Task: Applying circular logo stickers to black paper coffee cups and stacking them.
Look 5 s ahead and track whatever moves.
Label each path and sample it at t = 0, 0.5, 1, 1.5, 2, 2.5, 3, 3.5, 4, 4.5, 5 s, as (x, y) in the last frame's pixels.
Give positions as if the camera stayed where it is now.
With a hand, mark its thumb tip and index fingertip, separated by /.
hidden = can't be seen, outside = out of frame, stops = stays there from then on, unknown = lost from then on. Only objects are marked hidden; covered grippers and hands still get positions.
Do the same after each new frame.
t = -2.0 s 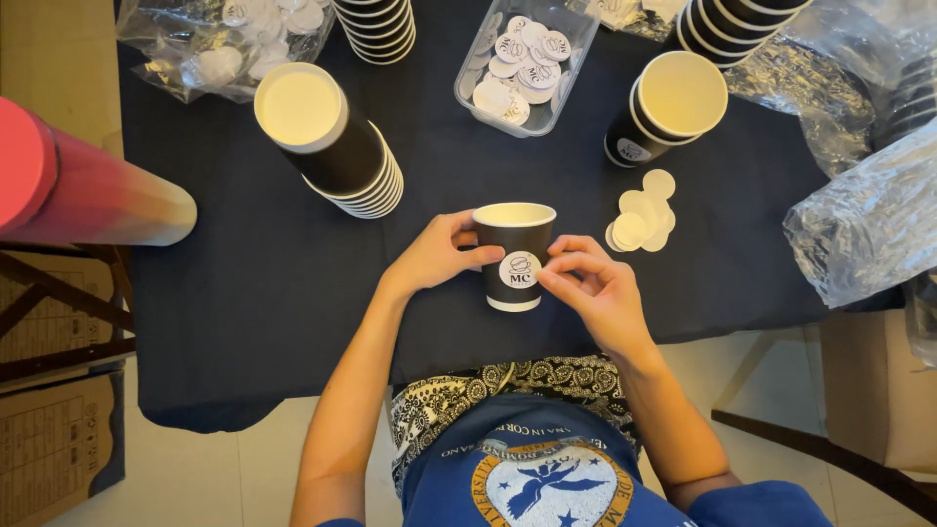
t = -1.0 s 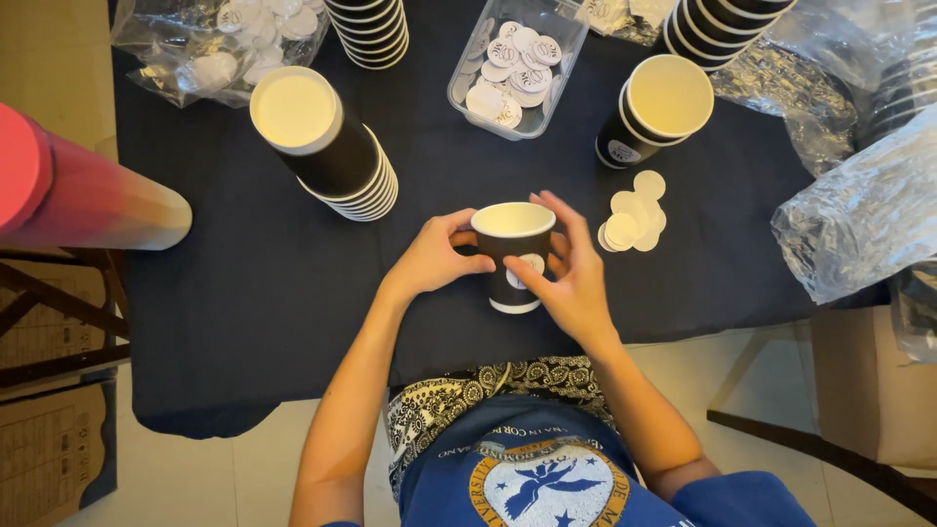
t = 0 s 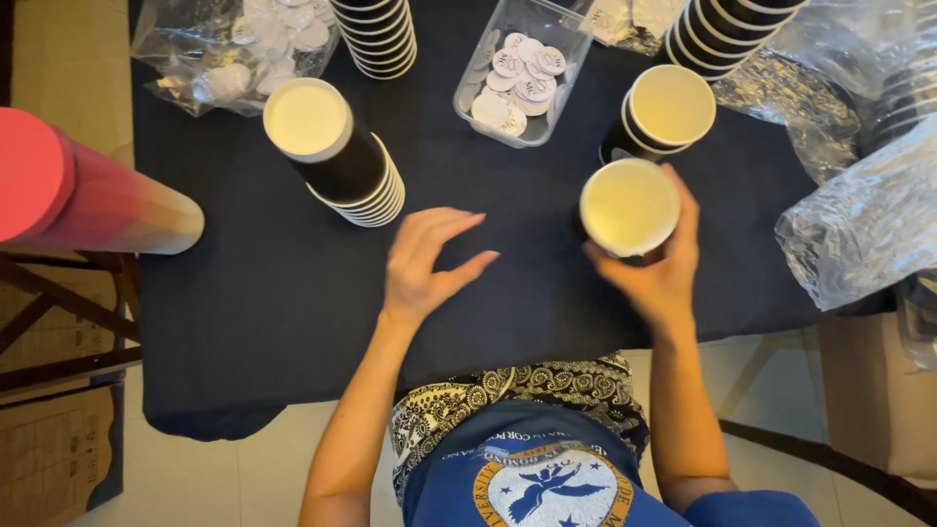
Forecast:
black paper cup: (627, 214) (638, 196) (651, 195) (690, 60) (516, 34) (513, 67) (493, 51) (701, 14) (664, 75) stops
round white logo sticker: (557, 253) (613, 230) (578, 166) (546, 108) (516, 55) (498, 89) (500, 69) hidden hidden hidden hidden
stack of upside-down black cups: (351, 174) (344, 164) (352, 166) (388, 194) (401, 197) (359, 173) (359, 169) (362, 175) (364, 175) (396, 200) (335, 173)
black paper cup: (324, 136) (321, 132) (331, 133) (388, 164) (406, 168) (343, 140) (342, 136) (345, 140) (349, 144) (414, 171) (490, 171)
short stack of stickered black cups: (654, 119) (654, 119) (654, 119) (654, 119) (594, 77) (619, 99) (630, 113) stops
left hand: (494, 251)/(476, 214) (404, 174)/(288, 163) (403, 176)/(311, 160) (426, 195)/(341, 161) (438, 196)/(356, 159) (414, 186)/(313, 163) (413, 184)/(315, 159) (413, 184)/(320, 163) (416, 186)/(324, 164) (446, 197)/(377, 159) (383, 181)/(285, 165)
right hand: (578, 249)/(658, 172) (602, 249)/(663, 206) (613, 212)/(722, 159) (640, 85)/(778, 22) (574, 101)/(630, 40) (595, 117)/(664, 45) (498, 95)/outside (614, 38)/outside (592, 90)/(701, 30) (370, 203)/(411, 120) (507, 174)/(522, 98)

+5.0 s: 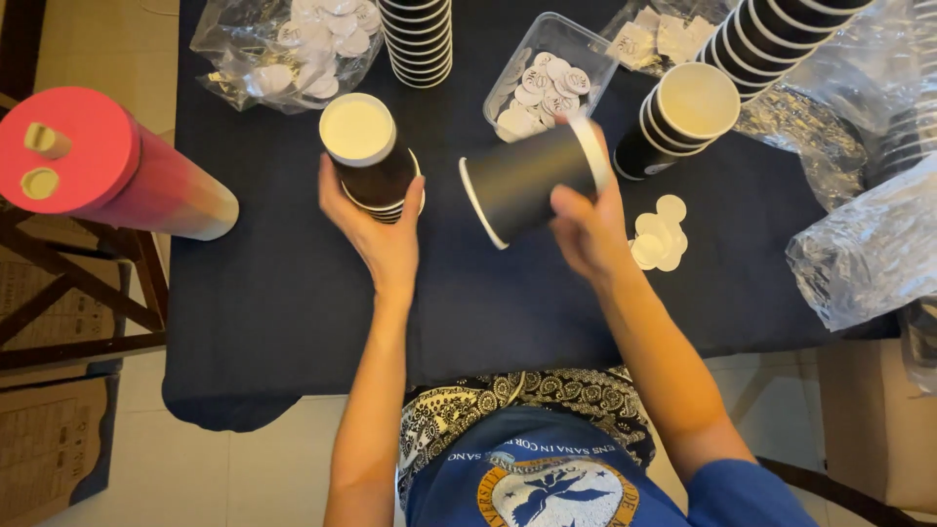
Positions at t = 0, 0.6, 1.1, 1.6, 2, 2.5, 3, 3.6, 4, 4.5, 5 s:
black paper cup: (533, 183) (487, 188) (507, 195) stops
round white logo sticker: hidden hidden hidden (580, 246) (566, 294) (561, 294) (560, 289) (548, 296) (547, 306) (548, 279) (568, 309)
left hand: (421, 187)/(332, 165) (532, 226)/(457, 170) (535, 235)/(473, 172) (534, 290)/(527, 273) (550, 308)/(544, 291) (568, 317)/(551, 289) (551, 296)/(539, 275) (539, 292)/(539, 281) (540, 305)/(544, 291) (544, 301)/(541, 289) (554, 321)/(559, 310)
right hand: (548, 187)/(565, 119) (527, 141)/(537, 128) (511, 125)/(523, 113) (585, 255)/(576, 237) (586, 311)/(590, 282) (557, 308)/(567, 306) (571, 281)/(569, 285) (544, 321)/(551, 283) (549, 313)/(555, 292) (555, 296)/(558, 287) (554, 322)/(560, 292)

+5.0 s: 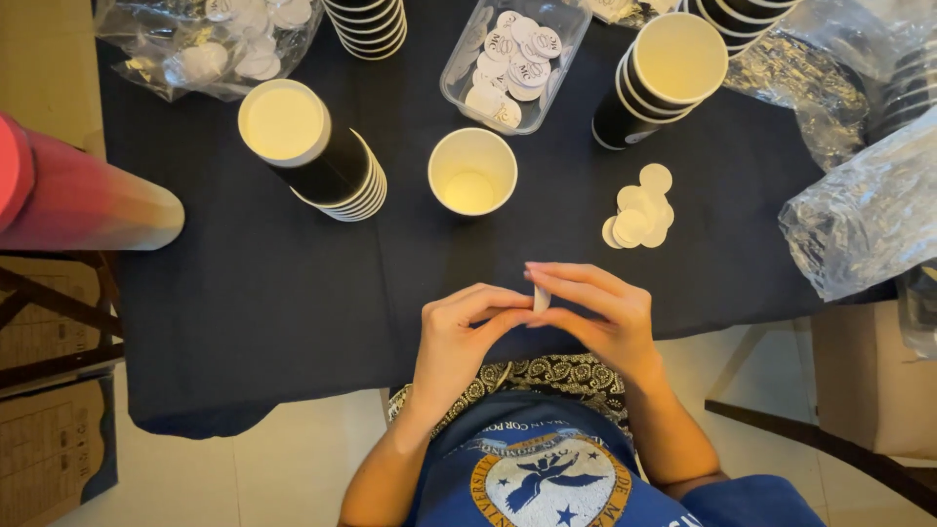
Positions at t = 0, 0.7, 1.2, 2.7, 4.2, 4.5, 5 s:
round white logo sticker: (540, 297) (543, 315) (537, 292) (565, 248) (548, 276) (552, 280) (543, 294)
left hand: (527, 310)/(531, 298) (544, 323)/(536, 314) (532, 303)/(530, 298) (500, 244)/(419, 152) (534, 286)/(527, 284) (525, 282)/(522, 278) (503, 291)/(456, 247)
right hand: (527, 311)/(530, 280) (526, 344)/(528, 303) (543, 292)/(539, 291) (580, 260)/(588, 260) (550, 295)/(558, 279) (559, 277)/(580, 256) (560, 286)/(566, 282)

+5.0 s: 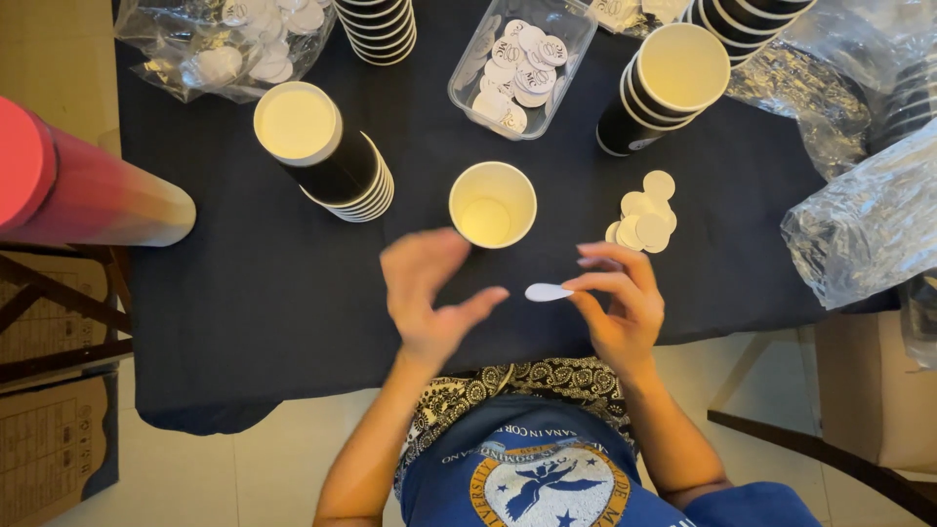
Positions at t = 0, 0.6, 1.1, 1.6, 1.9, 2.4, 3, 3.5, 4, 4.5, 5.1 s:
black paper cup: (492, 205) (507, 237) (515, 256) (519, 275) (520, 290) (507, 226) (519, 225) (517, 222) (514, 222) (524, 234) (522, 245)
round white logo sticker: (548, 293) (523, 308) (535, 331) (548, 346) (569, 349) (539, 269) (524, 240) (525, 234) (534, 239) (545, 252) (529, 265)
left hand: (508, 288)/(463, 244) (494, 259)/(501, 213) (495, 269)/(493, 239) (499, 283)/(495, 252) (522, 307)/(501, 263) (532, 258)/(492, 205) (508, 214)/(502, 197) (502, 211)/(498, 195) (508, 222)/(493, 193) (516, 236)/(504, 199) (500, 243)/(495, 206)
right hand: (565, 284)/(570, 281) (539, 300)/(541, 298) (552, 320)/(552, 319) (560, 330)/(561, 328) (574, 335)/(572, 331) (553, 273)/(558, 275) (546, 245)/(546, 239) (546, 238)/(546, 232) (536, 244)/(553, 233) (518, 246)/(552, 169) (528, 287)/(557, 185)

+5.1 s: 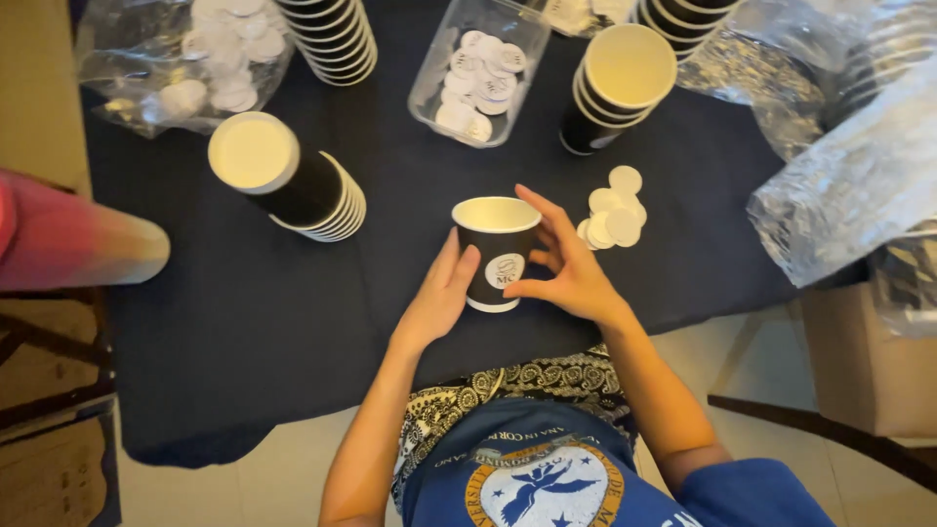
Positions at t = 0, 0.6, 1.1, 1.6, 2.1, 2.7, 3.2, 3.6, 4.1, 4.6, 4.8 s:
stack of upside-down black cups: (300, 189) (300, 189) (302, 190) (388, 223) (421, 248) (330, 194) stops
black paper cup: (496, 252) (567, 211) (735, 33) (634, 57) stops
black paper cup: (272, 167) (272, 167) (275, 166) (387, 199) (451, 242) (503, 188) (421, 239) (463, 215) stops
round white logo sticker: (505, 271) (539, 247) (658, 46) hidden hidden hidden hidden hidden hidden hidden hidden
left hand: (475, 251)/(468, 216) (476, 251)/(457, 202) (361, 192)/(212, 211) (425, 230)/(345, 183) (469, 280)/(403, 173) (389, 221)/(272, 191) (453, 235)/(383, 203) (483, 256)/(435, 186) (474, 259)/(436, 189) (489, 262)/(438, 181) (486, 259)/(437, 184)
right hand: (505, 293)/(524, 191) (543, 253)/(603, 182) (660, 54)/(834, 2) (563, 130)/(662, 48) (418, 270)/(451, 194) (529, 234)/(558, 167) (479, 248)/(465, 222) (453, 125)/(454, 94) (459, 115)/(466, 112) (465, 147)/(466, 124) (462, 152)/(462, 125)

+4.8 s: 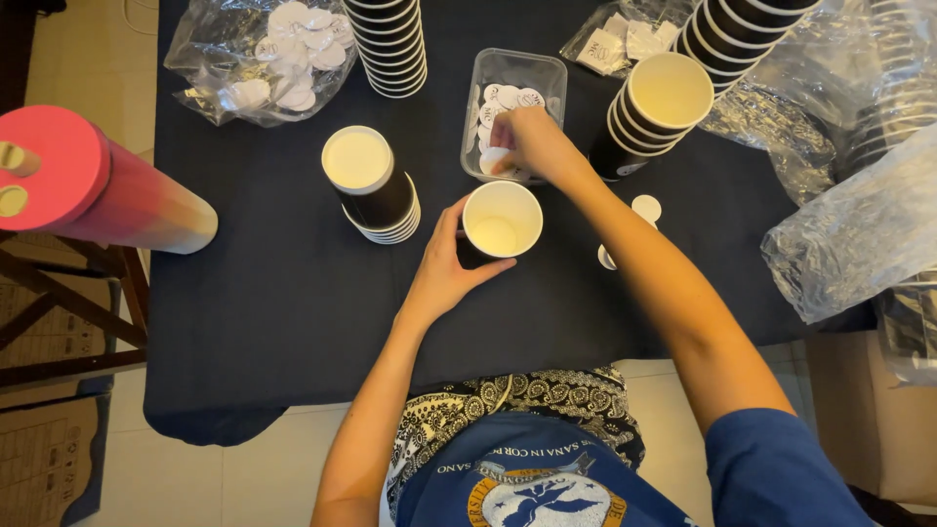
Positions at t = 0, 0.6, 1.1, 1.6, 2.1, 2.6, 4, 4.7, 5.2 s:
round white logo sticker: hidden hidden hidden hidden hidden (510, 134) (548, 311) (547, 331) (547, 335)
clear plastic sticker container: (514, 114) (533, 96) stops
left hand: (514, 268)/(474, 195) (506, 264)/(475, 201) (506, 264)/(476, 202) (505, 263)/(478, 204) (504, 263)/(477, 202) (504, 266)/(477, 204) (542, 308)/(541, 291) (561, 353)/(547, 319) (553, 353)/(545, 323)
right hand: (494, 173)/(497, 148) (492, 128)/(493, 116) (501, 142)/(499, 112) (500, 143)/(497, 122) (506, 153)/(500, 126) (501, 138)/(504, 126) (551, 337)/(571, 302) (546, 352)/(551, 317) (545, 358)/(550, 320)

